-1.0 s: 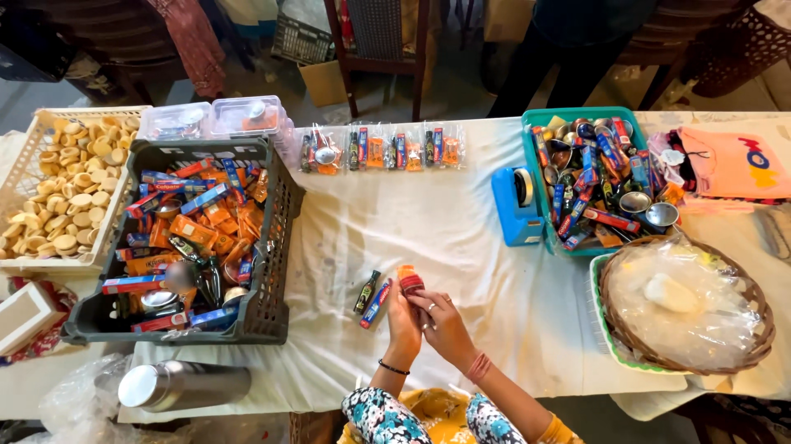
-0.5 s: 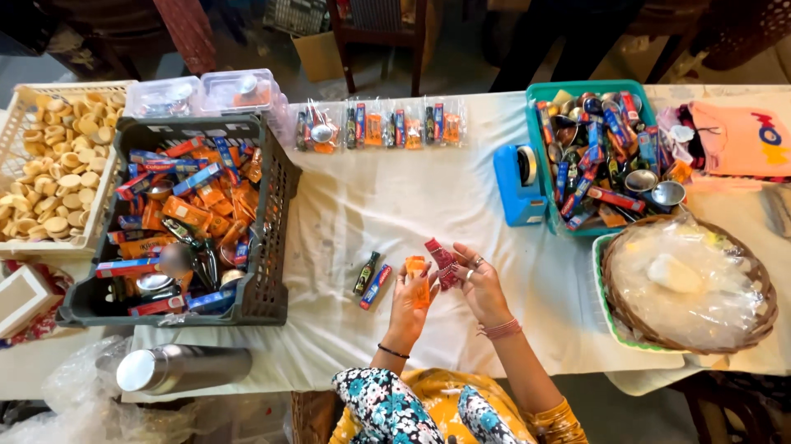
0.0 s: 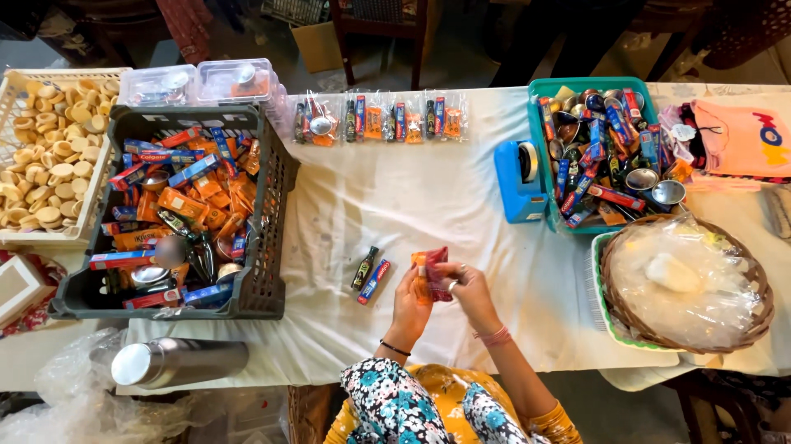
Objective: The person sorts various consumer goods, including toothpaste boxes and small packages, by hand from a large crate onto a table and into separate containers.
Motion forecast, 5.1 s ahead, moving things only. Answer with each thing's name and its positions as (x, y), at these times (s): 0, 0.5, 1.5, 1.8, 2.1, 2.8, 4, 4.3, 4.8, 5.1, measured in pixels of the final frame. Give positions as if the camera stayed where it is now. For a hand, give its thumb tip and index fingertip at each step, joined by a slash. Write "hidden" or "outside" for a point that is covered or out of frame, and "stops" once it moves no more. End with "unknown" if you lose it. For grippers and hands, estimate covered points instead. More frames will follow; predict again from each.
red patterned cloth: (438, 274) (433, 276) (437, 284) (441, 269) (447, 264) (435, 283) (423, 257) (424, 253) (427, 251) (434, 251)
left hand: (415, 268)/(422, 261) (415, 271)/(426, 257) (413, 269)/(421, 261) (411, 269)/(424, 256) (426, 276)/(430, 267) (415, 272)/(403, 260) (394, 269)/(424, 257) (399, 268)/(430, 257) (391, 266)/(418, 250) (409, 269)/(424, 255)
right hand: (441, 282)/(435, 268) (442, 276)/(450, 257) (451, 279)/(458, 277) (441, 276)/(441, 273) (442, 273)/(451, 263) (433, 281)/(433, 279) (429, 284)/(423, 260) (428, 279)/(426, 256) (431, 282)/(427, 259) (440, 262)/(438, 240)

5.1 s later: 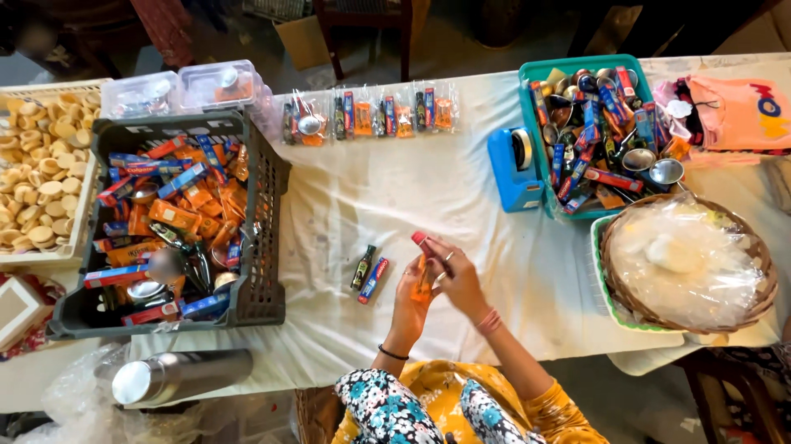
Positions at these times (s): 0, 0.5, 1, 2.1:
small orange packet: (423, 279) (448, 264) (471, 262) hidden
red patterned cloth: (428, 250) (470, 256) (491, 317) (450, 252)
blue and red toothpaste box: (372, 280) (372, 280) (376, 272) (446, 301)
left hand: (404, 270)/(419, 255) (416, 277)/(420, 275) (382, 292)/(368, 276) (457, 323)/(431, 292)
right hand: (434, 261)/(431, 239) (468, 242)/(459, 247) (498, 311)/(494, 307) (457, 258)/(459, 252)

